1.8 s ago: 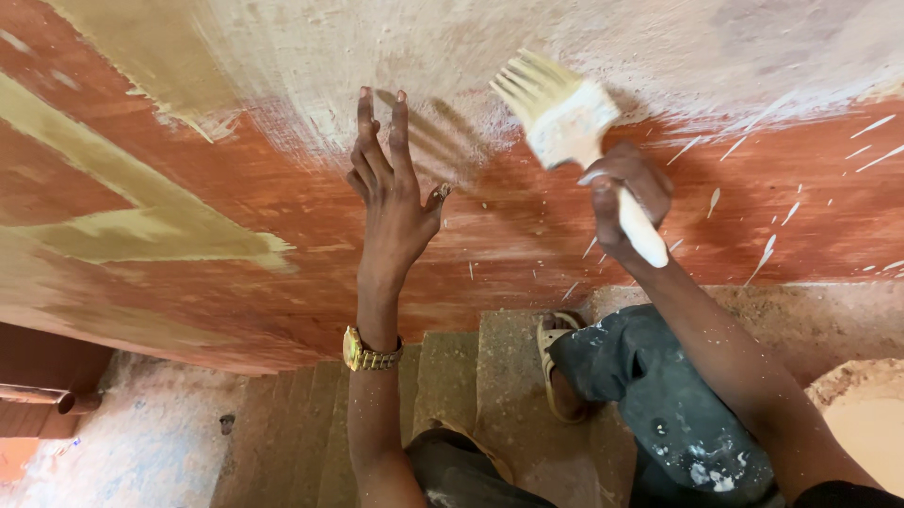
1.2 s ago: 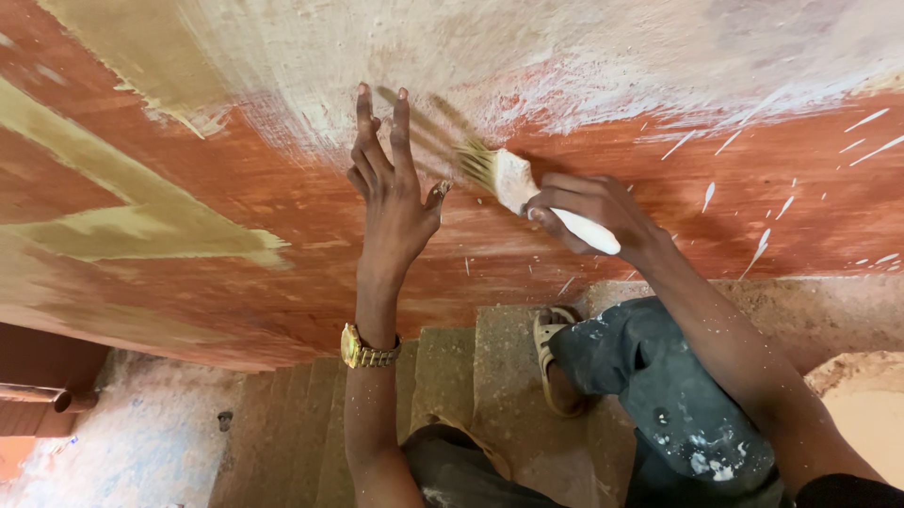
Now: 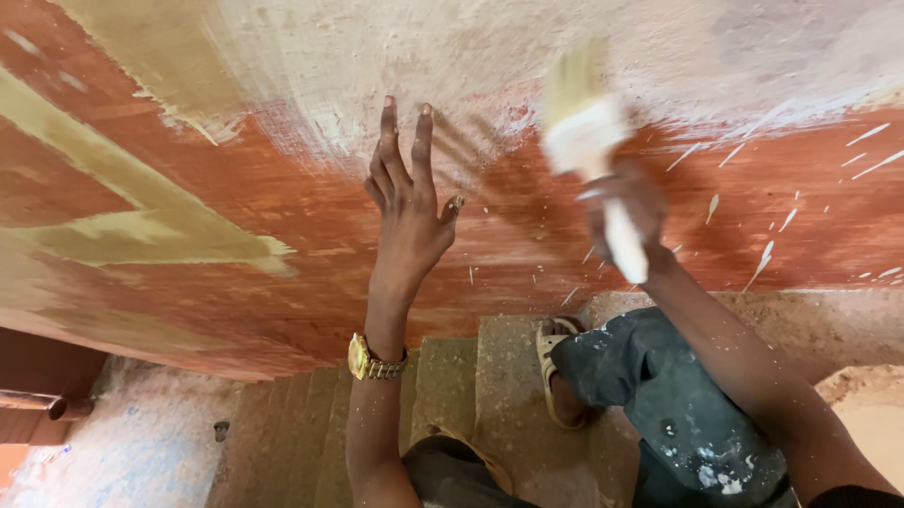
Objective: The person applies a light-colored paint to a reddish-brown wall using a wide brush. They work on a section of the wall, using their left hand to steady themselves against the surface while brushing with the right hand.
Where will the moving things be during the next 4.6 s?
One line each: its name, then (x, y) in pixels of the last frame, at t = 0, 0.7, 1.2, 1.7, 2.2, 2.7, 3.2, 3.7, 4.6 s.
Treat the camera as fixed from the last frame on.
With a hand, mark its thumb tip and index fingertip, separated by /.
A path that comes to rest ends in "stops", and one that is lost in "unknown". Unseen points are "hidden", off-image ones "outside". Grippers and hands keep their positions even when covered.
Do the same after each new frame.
wide paintbrush with white handle: (590, 148) (573, 141) (596, 122) (537, 158) (550, 156) (609, 101) (580, 103) (500, 178) (535, 175)
left hand: (454, 197)/(422, 117) (458, 205)/(425, 123) (462, 197)/(422, 114) (466, 198)/(429, 116) (468, 194)/(430, 111) (415, 187)/(429, 106) (403, 185)/(419, 101) (408, 181)/(416, 104) (425, 184)/(426, 109)
right hand: (583, 199)/(582, 192) (584, 194)/(584, 190) (580, 175)/(584, 163) (551, 208)/(547, 189) (574, 193)/(572, 181) (610, 159)/(617, 143) (568, 168)/(570, 157) (521, 201)/(521, 194) (557, 198)/(556, 195)

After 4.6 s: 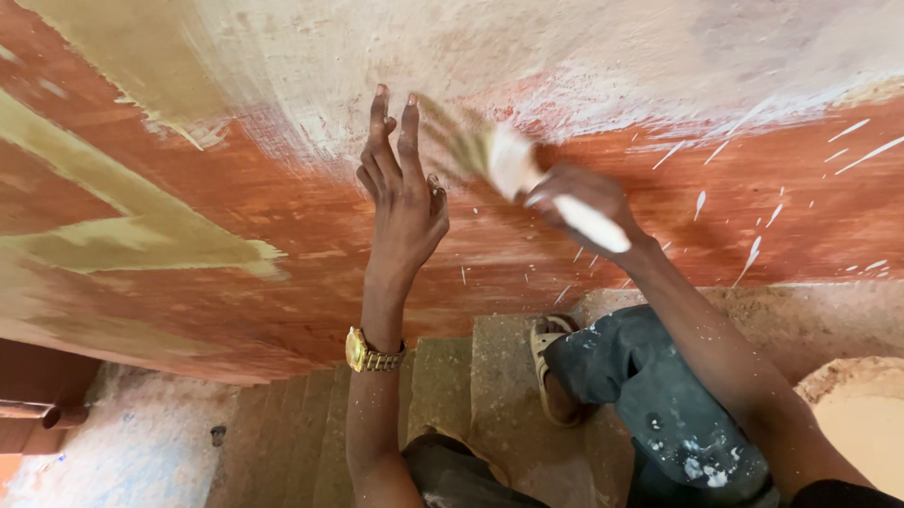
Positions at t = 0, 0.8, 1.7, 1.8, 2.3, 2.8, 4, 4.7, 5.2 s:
wide paintbrush with white handle: (523, 174) (532, 110) (639, 65) (547, 136) (526, 222) (566, 140) (583, 147) (574, 144) (558, 181)
left hand: (413, 185)/(412, 109) (423, 186)/(415, 112) (425, 181)/(414, 111) (431, 179)/(417, 112) (416, 177)/(418, 103) (471, 170)/(476, 138) (532, 171)/(536, 103) (435, 159)/(441, 44) (438, 184)/(446, 88)
right hand: (544, 197)/(543, 193) (572, 146)/(566, 135) (589, 150)/(586, 143) (562, 182)/(558, 179) (537, 225)/(530, 215) (599, 171)/(600, 153) (603, 168)/(607, 150) (576, 172)/(595, 144) (567, 197)/(582, 170)

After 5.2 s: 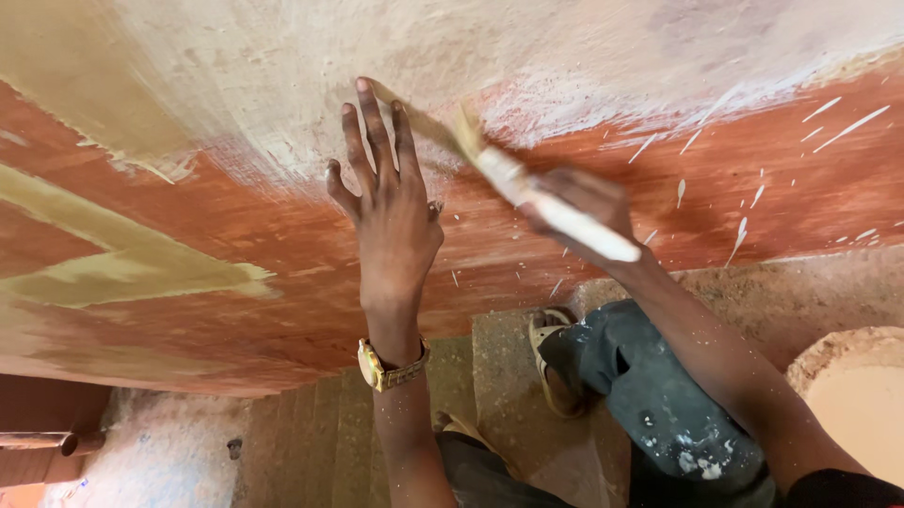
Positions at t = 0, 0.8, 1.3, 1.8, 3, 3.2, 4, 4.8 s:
wide paintbrush with white handle: (520, 188) (505, 199) (560, 148) (560, 133) (527, 103) (470, 175) (511, 151) (494, 167)
left hand: (404, 200)/(398, 104) (451, 213)/(400, 107) (452, 209)/(403, 107) (438, 213)/(400, 114) (423, 223)/(399, 157) (431, 227)/(398, 154) (453, 231)/(421, 158) (457, 233)/(434, 178)
right hand: (531, 202)/(543, 174) (522, 207)/(533, 176) (549, 191)/(569, 162) (544, 179)/(566, 149) (527, 139)/(544, 112) (482, 177)/(491, 150) (520, 155)/(531, 132) (514, 165)/(526, 141)

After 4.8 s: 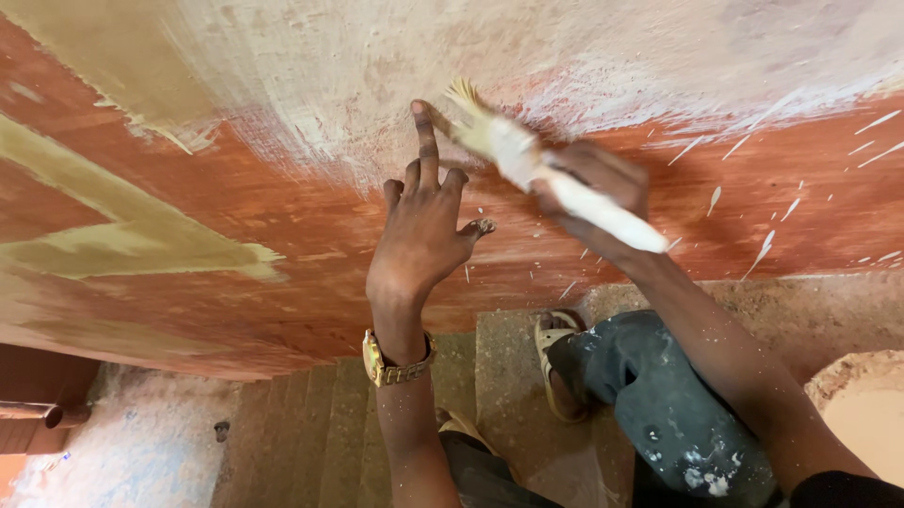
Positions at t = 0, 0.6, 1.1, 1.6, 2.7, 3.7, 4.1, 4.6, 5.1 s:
wide paintbrush with white handle: (534, 165) (571, 152) (660, 149) (622, 159) (570, 172) (583, 153) (571, 150) (610, 127) (678, 84)
left hand: (484, 231)/(464, 172) (489, 229)/(467, 178) (419, 186)/(426, 181) (413, 202)/(419, 198) (450, 203)/(451, 198) (510, 228)/(481, 176) (510, 231)/(492, 181) (514, 232)/(501, 177) (500, 227)/(494, 175)
right hand: (556, 165)/(571, 141) (587, 179)/(605, 153) (617, 181)/(637, 156) (615, 184)/(634, 154) (588, 183)/(602, 160) (588, 177)/(604, 157) (594, 165)/(606, 144) (620, 146)/(625, 126) (651, 124)/(650, 105)

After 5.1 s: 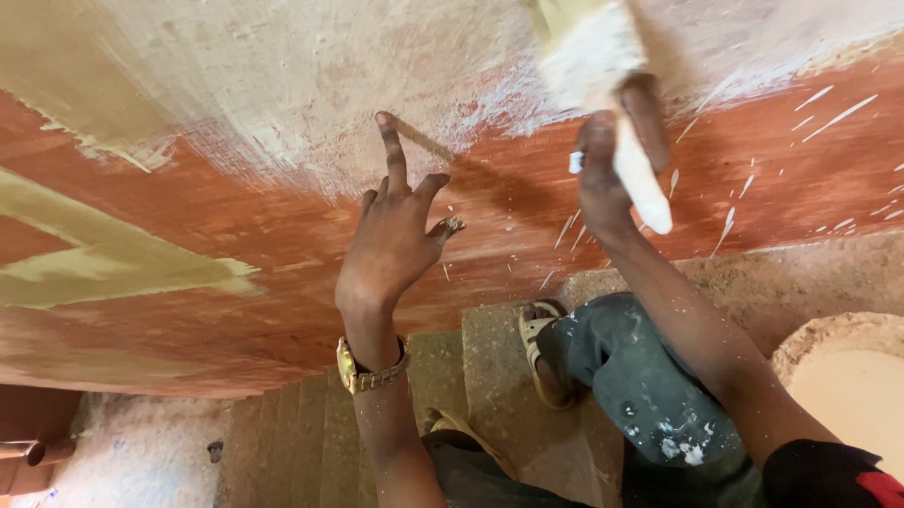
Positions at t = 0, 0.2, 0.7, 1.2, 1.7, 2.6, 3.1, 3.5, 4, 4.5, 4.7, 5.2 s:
wide paintbrush with white handle: (599, 82) (505, 149) (586, 102) (524, 130) (520, 153) (562, 141) (559, 151) (561, 144) (514, 174) (503, 184) (547, 150) (545, 153)
left hand: (453, 228)/(443, 179) (457, 229)/(446, 180) (460, 235)/(444, 177) (459, 236)/(440, 171) (448, 229)/(421, 154) (447, 230)/(413, 159) (437, 212)/(414, 164) (425, 209)/(424, 172) (408, 214)/(408, 181) (403, 210)/(404, 202) (410, 213)/(412, 203) (420, 201)/(421, 189)
right hand: (578, 121)/(577, 103) (530, 157)/(530, 136) (583, 139)/(574, 120) (536, 154)/(541, 140) (533, 162)/(540, 152) (548, 160)/(558, 146) (559, 160)/(567, 154) (555, 167)/(563, 154) (520, 186)/(526, 179) (512, 189)/(519, 179) (546, 166)/(554, 155) (543, 171)/(549, 161)

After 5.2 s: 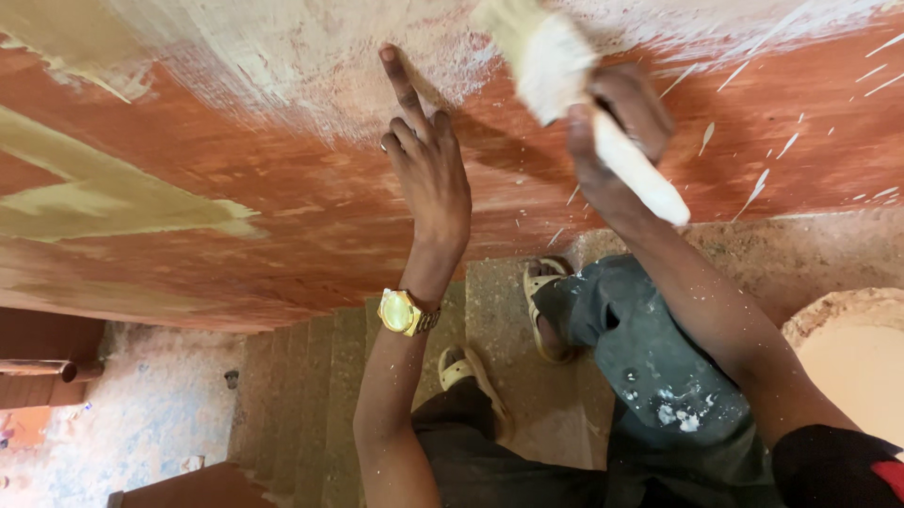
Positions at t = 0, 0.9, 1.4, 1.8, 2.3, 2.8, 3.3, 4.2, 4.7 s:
wide paintbrush with white handle: (568, 85) (511, 124) (528, 103) (530, 98) (478, 90) (526, 63) (583, 33) (588, 55) (584, 59)
left hand: (422, 141)/(424, 127) (408, 129)/(408, 132) (421, 181)/(412, 135) (429, 182)/(418, 153) (388, 176)/(368, 146) (401, 186)/(375, 141) (401, 191)/(379, 142) (398, 194)/(364, 86) (396, 188)/(360, 89)
right hand: (564, 107)/(572, 95) (526, 139)/(538, 117) (535, 116)/(547, 88) (526, 114)/(539, 83) (486, 103)/(490, 62) (511, 91)/(527, 43) (527, 71)/(553, 14) (529, 85)/(550, 23) (538, 89)/(554, 39)

